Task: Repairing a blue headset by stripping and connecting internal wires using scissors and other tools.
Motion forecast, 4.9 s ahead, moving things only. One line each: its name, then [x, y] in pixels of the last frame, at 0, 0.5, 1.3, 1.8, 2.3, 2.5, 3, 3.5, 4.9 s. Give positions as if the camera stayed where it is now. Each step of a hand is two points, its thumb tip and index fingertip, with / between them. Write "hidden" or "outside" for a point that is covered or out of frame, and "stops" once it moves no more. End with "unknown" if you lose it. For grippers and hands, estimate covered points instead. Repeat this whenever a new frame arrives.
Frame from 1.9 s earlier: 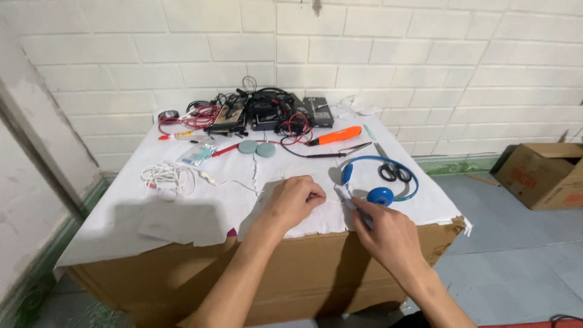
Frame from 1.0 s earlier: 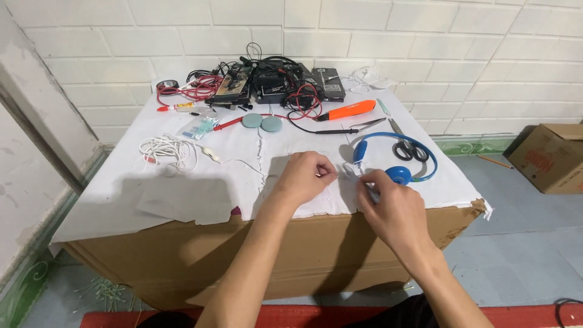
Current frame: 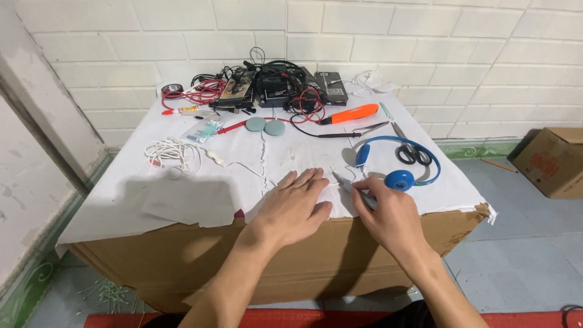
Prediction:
small light-blue utility knife: [352, 189] [353, 188] [354, 159] [342, 162] [341, 167] [338, 170] [338, 173] [337, 174] [332, 173]
blue headset: [398, 162] [398, 162] [375, 140] [371, 141] stops
thin white headset wire: [332, 183] [336, 180] [336, 176] [324, 170] [323, 166] stops
left hand: [330, 203]/[328, 180] [331, 204]/[333, 181] [320, 189]/[328, 180] [311, 172]/[313, 173] [306, 168]/[312, 167] [307, 176]/[314, 170] [308, 179]/[316, 169] [310, 181]/[317, 170] [299, 166]/[315, 166]
right hand: [354, 192]/[357, 187] [358, 193]/[361, 188] [368, 160]/[359, 160] [354, 169]/[347, 159] [344, 176]/[342, 164] [343, 181]/[340, 168] [346, 182]/[343, 170] [351, 182]/[344, 170] [337, 185]/[336, 177]

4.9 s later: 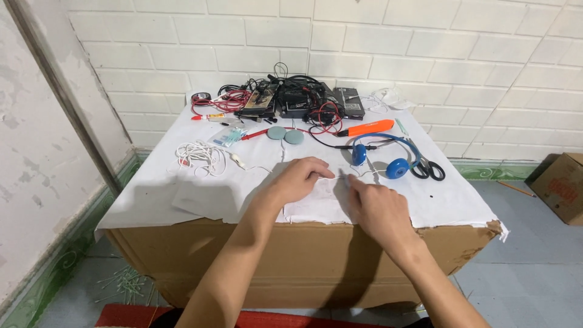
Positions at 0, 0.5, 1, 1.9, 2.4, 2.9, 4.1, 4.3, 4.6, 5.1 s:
left hand: [318, 175]/[332, 175] [323, 172]/[317, 154] [330, 189]/[332, 181] stops
right hand: [353, 194]/[352, 187] [349, 191]/[343, 177] [355, 192]/[355, 187] [356, 188]/[355, 180] [354, 191]/[352, 184] stops

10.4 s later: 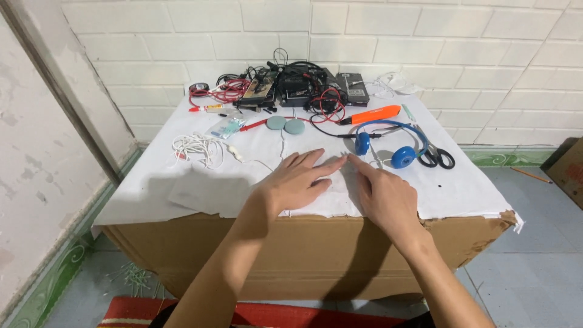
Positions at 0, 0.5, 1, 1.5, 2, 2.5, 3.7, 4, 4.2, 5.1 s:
small light-blue utility knife: [354, 167] [351, 165] [343, 171] [349, 176] [349, 178] [351, 176] [345, 174] [343, 178] stops
left hand: [330, 178]/[341, 163] [330, 175]/[340, 143] [331, 185]/[328, 174] stops
right hand: [361, 179]/[353, 168] [361, 177]/[350, 155] [354, 182]/[350, 173] [356, 184]/[354, 176] [358, 188]/[353, 176] [358, 188]/[352, 170] [352, 191]/[353, 185] [350, 194]/[350, 184] [354, 191]/[354, 180] [351, 195]/[351, 177]

